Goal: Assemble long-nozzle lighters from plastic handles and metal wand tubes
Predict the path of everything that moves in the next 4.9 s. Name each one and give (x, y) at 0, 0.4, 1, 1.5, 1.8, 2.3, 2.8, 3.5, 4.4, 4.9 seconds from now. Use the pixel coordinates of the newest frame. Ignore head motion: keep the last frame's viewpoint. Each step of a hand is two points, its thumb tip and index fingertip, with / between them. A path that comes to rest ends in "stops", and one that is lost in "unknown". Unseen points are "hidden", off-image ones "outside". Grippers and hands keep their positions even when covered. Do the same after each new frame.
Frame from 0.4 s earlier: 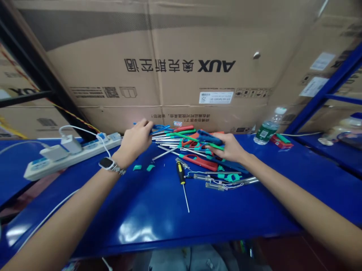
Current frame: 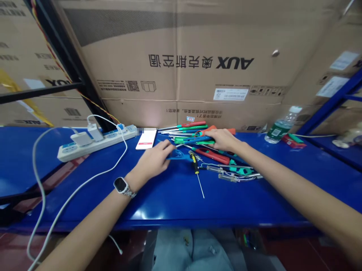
blue handle shell half: (176, 156) (183, 172) (182, 173) (185, 178) (177, 179) (177, 179) (177, 179) (178, 170) (192, 149) (195, 175)
blue handle shell half: (176, 153) (188, 162) (189, 165) (191, 168) (191, 161) (184, 161) (179, 159) (172, 150) (176, 146) (192, 149)
bunch of green and blue handle shells: (199, 139) (195, 141) (188, 146) (186, 151) stops
left hand: (166, 156)/(174, 150) (184, 173)/(183, 157) (185, 176)/(185, 165) (189, 183)/(185, 173) (189, 185)/(186, 168) (167, 161)/(169, 157) (175, 165)/(174, 154) (168, 158)/(166, 150) (169, 148)/(173, 141) (191, 178)/(194, 165)

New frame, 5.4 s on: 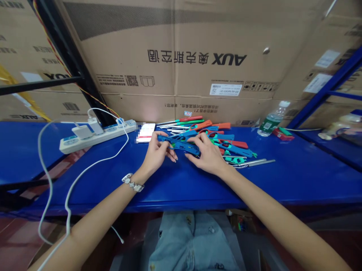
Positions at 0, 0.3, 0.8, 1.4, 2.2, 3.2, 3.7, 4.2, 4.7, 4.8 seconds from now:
blue handle shell half: (180, 145) (186, 159) stops
metal wand tube with wired fuel tank: hidden hidden hidden (216, 158) (202, 132) (189, 136) (199, 129) (180, 132) (166, 129) (164, 132)
left hand: (171, 142)/(167, 136) (175, 154)/(175, 150) (177, 158)/(176, 152) (198, 146)/(199, 148) (205, 141)/(204, 138) (173, 144)/(178, 143) (188, 141)/(190, 148) (188, 133)/(180, 138) (174, 125)/(170, 130) (172, 127)/(171, 133)
right hand: (187, 153)/(187, 144) (194, 160)/(191, 160) (192, 163)/(193, 159) (214, 155)/(212, 156) (206, 123)/(208, 125) (205, 139)/(202, 137) (211, 109)/(206, 118) (174, 121)/(180, 129) (188, 155)/(191, 156) (190, 155)/(192, 155)

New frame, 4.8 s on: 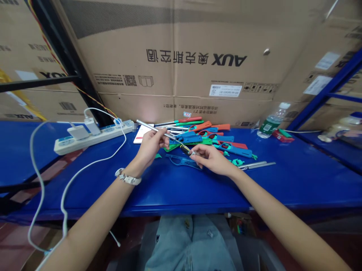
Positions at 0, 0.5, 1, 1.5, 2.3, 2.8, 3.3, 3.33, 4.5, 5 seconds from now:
metal wand tube with wired fuel tank: (162, 134) (159, 144) (158, 146) (157, 145) (162, 147) (159, 147) (173, 161) (173, 161) (165, 170) (168, 171)
left hand: (171, 129)/(169, 135) (166, 139)/(169, 146) (164, 141)/(166, 150) (163, 141)/(164, 148) (169, 147)/(166, 152) (165, 144)/(159, 160) (182, 162)/(184, 160) (182, 160)/(185, 160) (182, 161)/(186, 164) (180, 163)/(184, 170)
right hand: (189, 157)/(191, 157) (188, 164)/(188, 164) (188, 162)/(188, 167) (185, 162)/(184, 165) (187, 162)/(186, 165) (190, 164)/(187, 164) (189, 163)/(184, 164) (189, 163)/(184, 164) (192, 161)/(191, 164) (191, 161)/(190, 163)

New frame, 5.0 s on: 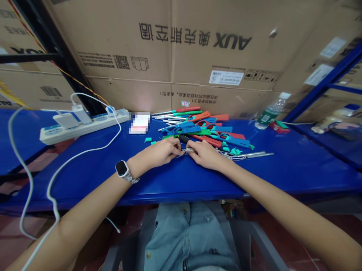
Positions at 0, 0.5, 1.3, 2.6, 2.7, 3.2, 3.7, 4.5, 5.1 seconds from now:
blue handle shell half: (182, 155) (182, 155) (186, 153) (181, 156) (181, 156) (178, 154) (173, 152) stops
metal wand tube with wired fuel tank: (165, 160) (167, 153) (168, 155) (169, 156) (169, 156) (164, 154) (159, 152) stops
left hand: (178, 153)/(182, 159) (185, 153)/(181, 158) (183, 154)/(183, 155) (184, 159)/(186, 153) (184, 158)/(186, 154) (174, 159)/(177, 147) (167, 153)/(171, 149) (167, 151)/(169, 153) (166, 150)/(168, 153)
right hand: (189, 151)/(188, 153) (189, 148)/(191, 149) (192, 151)/(188, 151) (192, 155)/(183, 149) (192, 155)/(183, 149) (188, 155)/(184, 151) (177, 153)/(177, 149) (180, 152)/(175, 150) (179, 152)/(175, 152)

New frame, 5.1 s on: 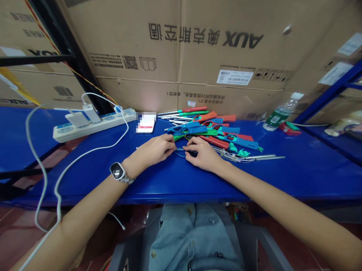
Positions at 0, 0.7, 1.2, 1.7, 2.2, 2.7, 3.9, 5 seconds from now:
small green plastic trigger: hidden hidden hidden (243, 153) (243, 153) (237, 148) (195, 139) (194, 138)
left hand: (172, 150)/(174, 154) (169, 150)/(174, 152) (169, 151)/(172, 154) (177, 150)/(179, 148) (187, 145)/(188, 146) (225, 143)/(226, 145) (195, 141)/(191, 142) (192, 142)/(187, 143)
right hand: (186, 152)/(181, 152) (186, 152)/(181, 150) (186, 152)/(181, 151) (186, 152)/(181, 150) (203, 145)/(195, 144) (234, 151)/(233, 149) (192, 141)/(196, 143) (194, 132)/(201, 144)

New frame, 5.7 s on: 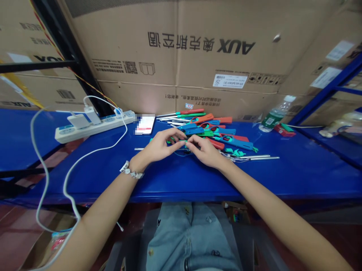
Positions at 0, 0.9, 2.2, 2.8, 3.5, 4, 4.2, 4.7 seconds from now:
small green plastic trigger: (184, 142) (182, 150) (185, 151) (185, 152) stops
left hand: (187, 142)/(185, 142) (178, 148)/(182, 149) (181, 149)/(184, 150) (179, 153)/(181, 151) (179, 151)/(181, 154) (178, 153)/(180, 156) (176, 153)/(178, 157) (175, 152)/(175, 158)
right hand: (185, 143)/(189, 148) (190, 149)/(190, 152) (192, 151)/(191, 150) (185, 154)/(187, 153) stops

